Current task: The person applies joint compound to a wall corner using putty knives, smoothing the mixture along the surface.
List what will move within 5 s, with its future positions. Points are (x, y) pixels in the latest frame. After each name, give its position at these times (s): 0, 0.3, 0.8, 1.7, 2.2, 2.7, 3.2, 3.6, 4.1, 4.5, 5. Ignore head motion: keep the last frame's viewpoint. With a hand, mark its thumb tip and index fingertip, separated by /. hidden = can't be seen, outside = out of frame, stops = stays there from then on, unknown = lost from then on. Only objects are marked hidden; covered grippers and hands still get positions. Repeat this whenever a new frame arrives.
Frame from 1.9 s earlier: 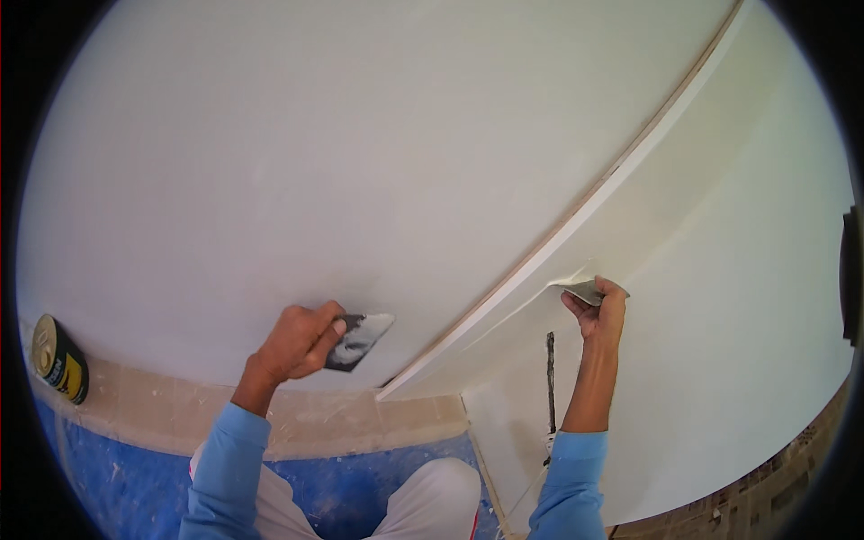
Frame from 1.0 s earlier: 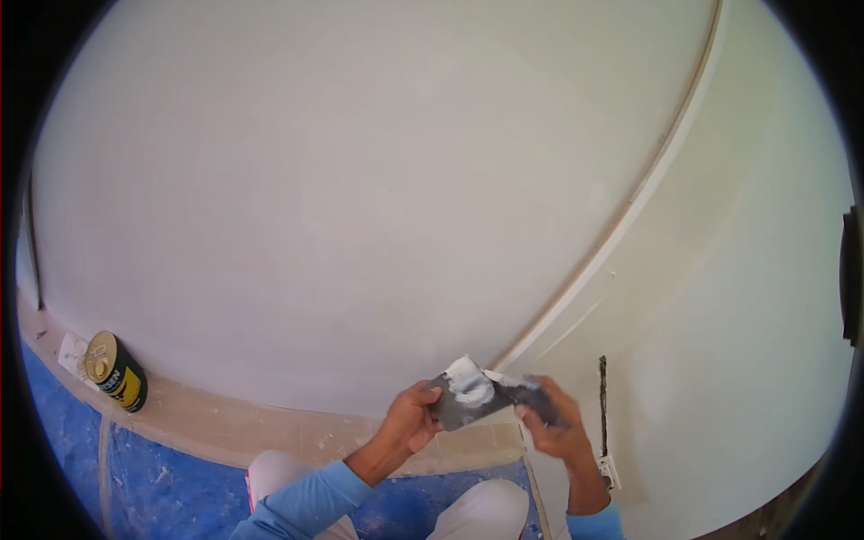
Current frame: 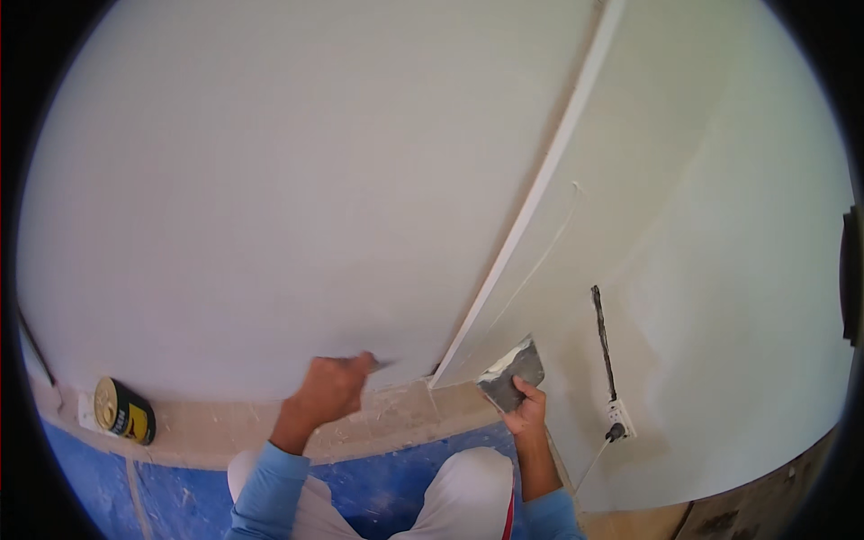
metal putty blade with joint compound: (377, 364) (318, 335) (323, 337) (333, 333) (331, 332) (386, 364) (396, 366) (403, 367) (437, 374) (416, 354) (349, 331)
gray metal putty blade: (512, 375) (465, 411) (458, 401) (493, 373) (540, 321) (575, 267) (616, 213) (613, 182) (479, 379) (512, 369) (489, 396)
left hand: (359, 377)/(370, 365) (303, 326)/(299, 321) (302, 332)/(294, 329) (313, 329)/(314, 325) (317, 326)/(313, 322) (365, 365)/(361, 363) (375, 369)/(371, 365) (379, 347)/(380, 348) (394, 357)/(411, 347) (393, 369)/(401, 348) (328, 340)/(332, 328)
right hand: (513, 382)/(508, 363) (469, 407)/(466, 402) (454, 398)/(456, 396) (489, 371)/(494, 362) (541, 317)/(544, 307) (588, 251)/(581, 254) (622, 193)/(615, 197) (595, 177)/(596, 172) (484, 395)/(458, 357) (516, 374)/(512, 349) (490, 397)/(488, 383)

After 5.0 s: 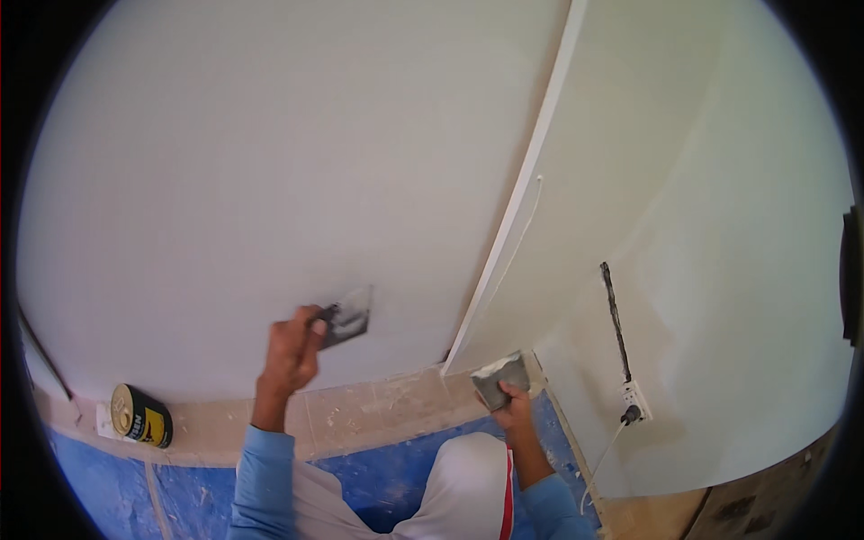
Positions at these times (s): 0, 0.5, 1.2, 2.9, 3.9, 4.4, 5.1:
metal putty blade with joint compound: (343, 319) (324, 312) (325, 313) (328, 315) (348, 306) (371, 329) (389, 322)
gray metal putty blade: (501, 381) (463, 391) (462, 386) (529, 294) (502, 140) (505, 73) (406, 334)
left hand: (322, 329)/(325, 317) (296, 306)/(293, 305) (299, 311)/(297, 307) (312, 307)/(313, 303) (335, 302)/(333, 303) (347, 305)/(353, 316) (343, 312)/(364, 302)
right hand: (501, 382)/(500, 368) (460, 389)/(460, 384) (457, 383)/(459, 377) (529, 280)/(530, 279) (485, 97)/(503, 129) (488, 38)/(502, 57) (423, 351)/(366, 301)

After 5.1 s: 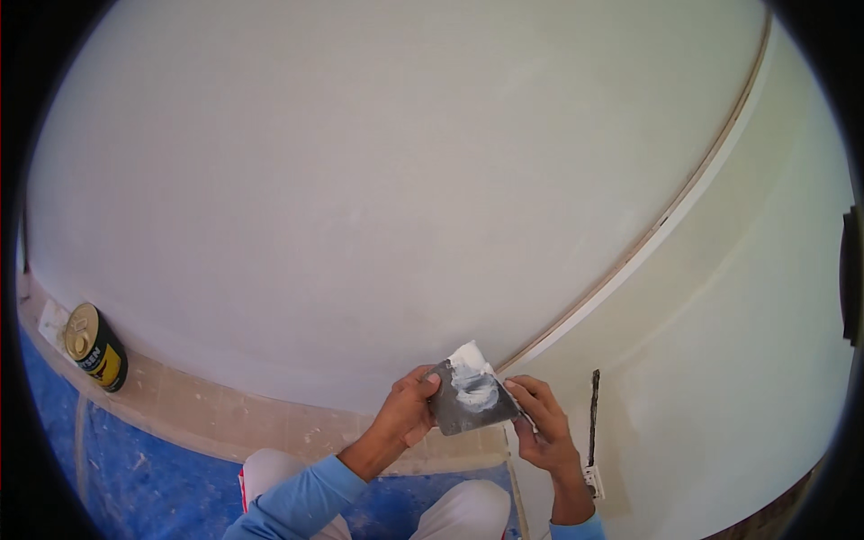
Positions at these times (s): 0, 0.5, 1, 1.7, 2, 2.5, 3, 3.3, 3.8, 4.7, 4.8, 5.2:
metal putty blade with joint compound: (471, 391) (447, 386) (436, 385) (699, 315) (820, 322) outside outside outside hidden (527, 484) (528, 493) outside
gray metal putty blade: (520, 409) (468, 436) (473, 412) (716, 270) (693, 440) (511, 469) (455, 422) (469, 427) (724, 370) (584, 497) (552, 506) (472, 477)
left hand: (435, 373)/(449, 369) (420, 359)/(429, 361) (408, 359)/(417, 357) (696, 304)/(650, 306) unknown
right hand: (515, 420)/(509, 384) (462, 444)/(461, 444) (476, 416)/(475, 427) (740, 338)/(713, 240) (691, 430)/(664, 397) (517, 470)/(508, 469) (452, 423)/(449, 421) (483, 438)/(477, 450) (732, 344)/(684, 334) (588, 475)/(567, 482) (561, 490)/(541, 492) (477, 477)/(470, 471)

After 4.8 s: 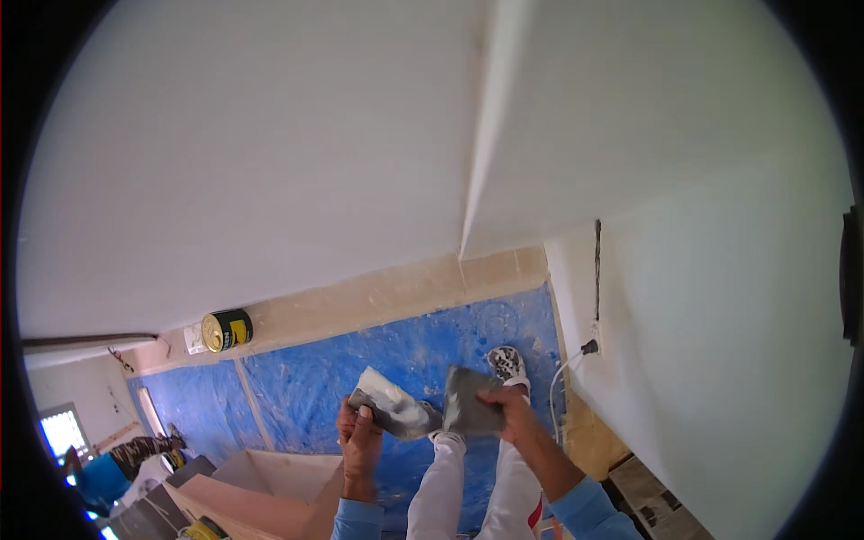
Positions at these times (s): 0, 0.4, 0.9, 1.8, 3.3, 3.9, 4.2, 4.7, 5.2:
metal putty blade with joint compound: (393, 406) (372, 420) (302, 449) hidden outside outside outside outside outside
gray metal putty blade: (473, 401) (470, 332) (448, 422) hidden outside (168, 539) outside hidden hidden
left hand: (357, 411)/(359, 398) (352, 421)/(345, 403) (281, 478)/(276, 456) unknown
right hand: (487, 388)/(474, 382) (473, 333)/(472, 324) (463, 417)/(452, 390) unknown

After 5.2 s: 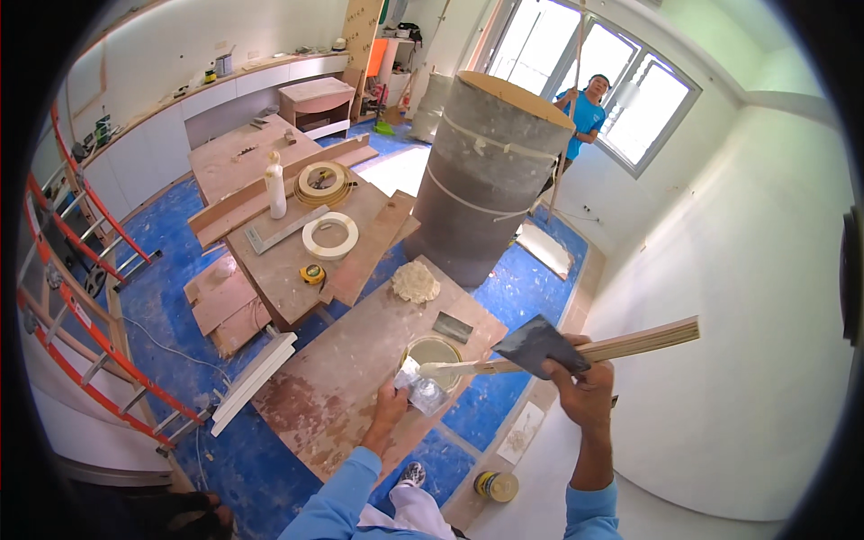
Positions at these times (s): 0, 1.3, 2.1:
gray metal putty blade: (539, 347) (483, 349) hidden
wooden stirring stick: (581, 352) (510, 346) (510, 346)
left hand: (406, 386)/(410, 380) (396, 386)/(406, 389) (358, 430)/(377, 423)
right hand: (547, 367)/(548, 356) (489, 359)/(490, 352) (398, 447)/(405, 449)

